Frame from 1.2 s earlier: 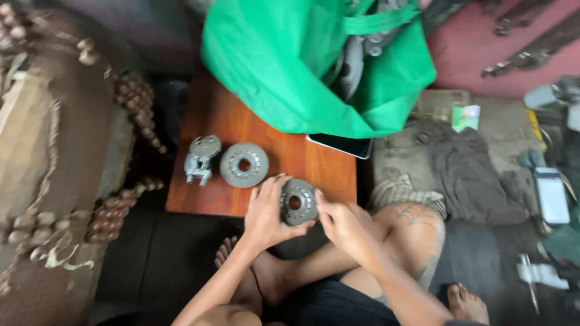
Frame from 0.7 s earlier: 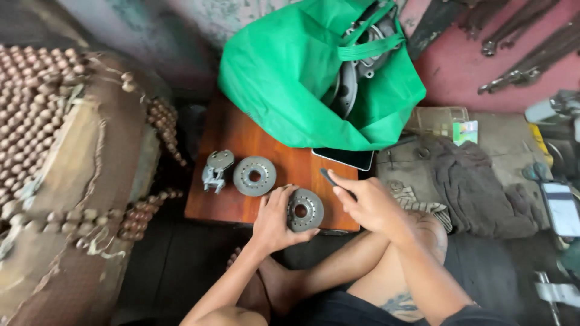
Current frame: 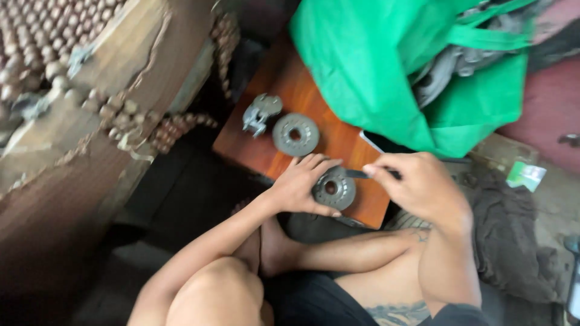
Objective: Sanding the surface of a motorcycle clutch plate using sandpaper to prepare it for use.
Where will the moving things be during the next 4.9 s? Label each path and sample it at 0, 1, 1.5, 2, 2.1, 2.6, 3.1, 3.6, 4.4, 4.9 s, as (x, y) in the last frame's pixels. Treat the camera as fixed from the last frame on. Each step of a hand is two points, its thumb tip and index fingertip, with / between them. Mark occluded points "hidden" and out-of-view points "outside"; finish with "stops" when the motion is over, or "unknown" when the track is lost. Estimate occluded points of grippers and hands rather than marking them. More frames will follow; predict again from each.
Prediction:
thin dark sanding strip: (373, 174) (352, 169) (359, 164) (347, 171) (359, 162) (365, 169) (366, 169) (359, 167) (342, 174) (339, 167)
left hand: (337, 220)/(339, 163) (331, 217)/(331, 163) (326, 214)/(330, 164) (320, 215)/(332, 166) (321, 216)/(332, 164) (322, 209)/(323, 165) (317, 177)/(317, 171) (315, 184)/(307, 176) (321, 188)/(320, 191) (321, 187)/(318, 192)
right hand: (369, 169)/(369, 173) (330, 174)/(337, 167) (336, 174)/(344, 167) (326, 181)/(332, 174) (338, 173)/(345, 166) (342, 172)/(347, 169) (343, 171)/(348, 168) (335, 172)/(341, 165) (319, 179)/(328, 175) (318, 175)/(327, 169)

